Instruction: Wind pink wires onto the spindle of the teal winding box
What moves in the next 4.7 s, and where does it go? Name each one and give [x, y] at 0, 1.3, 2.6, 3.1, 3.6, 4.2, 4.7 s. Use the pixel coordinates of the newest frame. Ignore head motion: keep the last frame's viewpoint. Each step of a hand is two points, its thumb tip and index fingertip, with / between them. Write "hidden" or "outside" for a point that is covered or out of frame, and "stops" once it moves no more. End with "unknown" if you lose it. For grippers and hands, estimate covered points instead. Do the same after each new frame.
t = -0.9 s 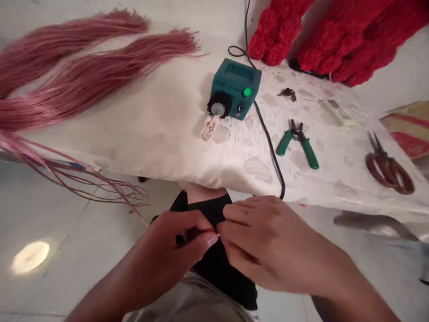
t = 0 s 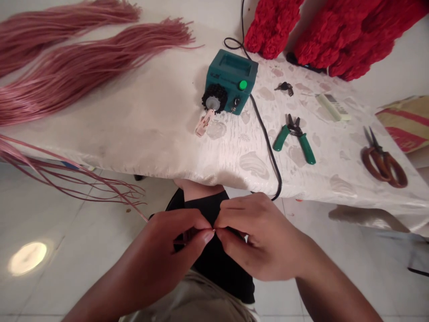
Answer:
single pink wire: [141, 215] [140, 217] [131, 217] [128, 216] [136, 216] [152, 216] [153, 220]
brown-handled scissors: [381, 157] [381, 157] [379, 157] hidden hidden [275, 262] [273, 270]
left hand: [203, 228]/[204, 241] [208, 234]/[205, 255] [202, 227]/[198, 249] [197, 225]/[195, 245] [204, 229]/[204, 250] [216, 238]/[214, 250] [220, 234]/[217, 252]
right hand: [224, 233]/[232, 244] [215, 229]/[230, 242] [375, 166]/[383, 165] unknown

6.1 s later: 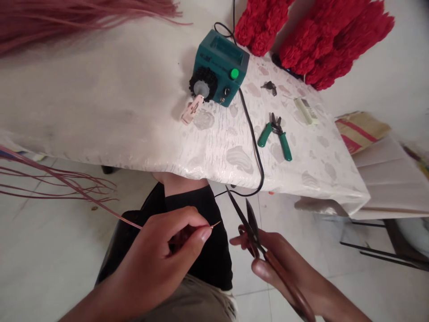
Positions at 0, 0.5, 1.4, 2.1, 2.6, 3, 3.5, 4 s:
brown-handled scissors: [265, 254] [256, 260] [256, 263] [257, 261] [256, 260] [259, 254] [257, 254] [255, 261]
left hand: [206, 225]/[204, 243] [208, 226]/[209, 243] [209, 226]/[211, 239] stops
right hand: [249, 262]/[237, 247] [237, 272]/[229, 248] [236, 277]/[228, 245] [237, 270]/[231, 247] [236, 270]/[232, 247] [233, 256]/[255, 264] [232, 256]/[236, 248] [229, 269]/[235, 254]

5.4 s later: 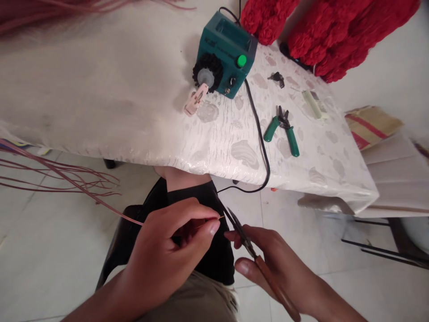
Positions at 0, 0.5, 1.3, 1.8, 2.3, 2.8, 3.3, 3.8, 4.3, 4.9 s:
single pink wire: [125, 216] [127, 212] [132, 211] [131, 209] [133, 208] stops
brown-handled scissors: [257, 259] [252, 262] [249, 263] [247, 260] [247, 263] [247, 262] [244, 257] [240, 257] stops
left hand: [209, 220]/[218, 225] [209, 221]/[215, 231] [214, 221]/[221, 232] [213, 221]/[218, 234] [215, 221]/[220, 233] [216, 221]/[222, 233] [219, 222]/[223, 233] [216, 223]/[220, 237] stops
right hand: [232, 259]/[234, 252] [225, 270]/[234, 258] [222, 268]/[228, 255] [221, 257]/[241, 264] [220, 266]/[235, 261] [219, 267]/[230, 259] [213, 262]/[237, 260] [210, 265]/[223, 251] [211, 261]/[229, 250] [212, 257]/[224, 251]

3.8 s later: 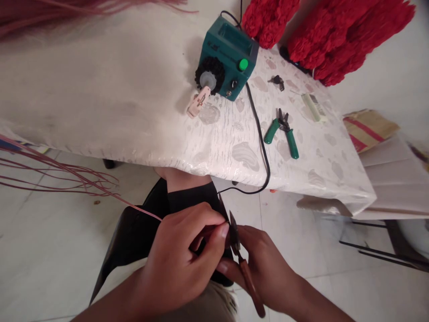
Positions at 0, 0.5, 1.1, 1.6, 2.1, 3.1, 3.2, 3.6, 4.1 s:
single pink wire: [135, 207] [136, 207] [136, 207] [137, 206] [142, 204] [165, 203] [166, 203] [163, 203] [160, 204]
brown-handled scissors: [241, 258] [240, 259] [240, 260] [243, 259] [248, 257] [242, 249] [242, 250] [241, 250] [248, 264]
left hand: [217, 224]/[221, 238] [216, 224]/[220, 236] [217, 223]/[221, 239] [219, 223]/[223, 238] [226, 225]/[228, 243] [225, 236]/[246, 257] [223, 238]/[248, 256] [223, 241]/[240, 256] [234, 235]/[241, 252]
right hand: [211, 266]/[223, 252] [211, 262]/[229, 251] [213, 258]/[224, 252] [213, 258]/[225, 251] [219, 255]/[230, 250] [237, 249]/[243, 237] [235, 250]/[242, 236] [230, 251]/[241, 239] [222, 264]/[233, 251]

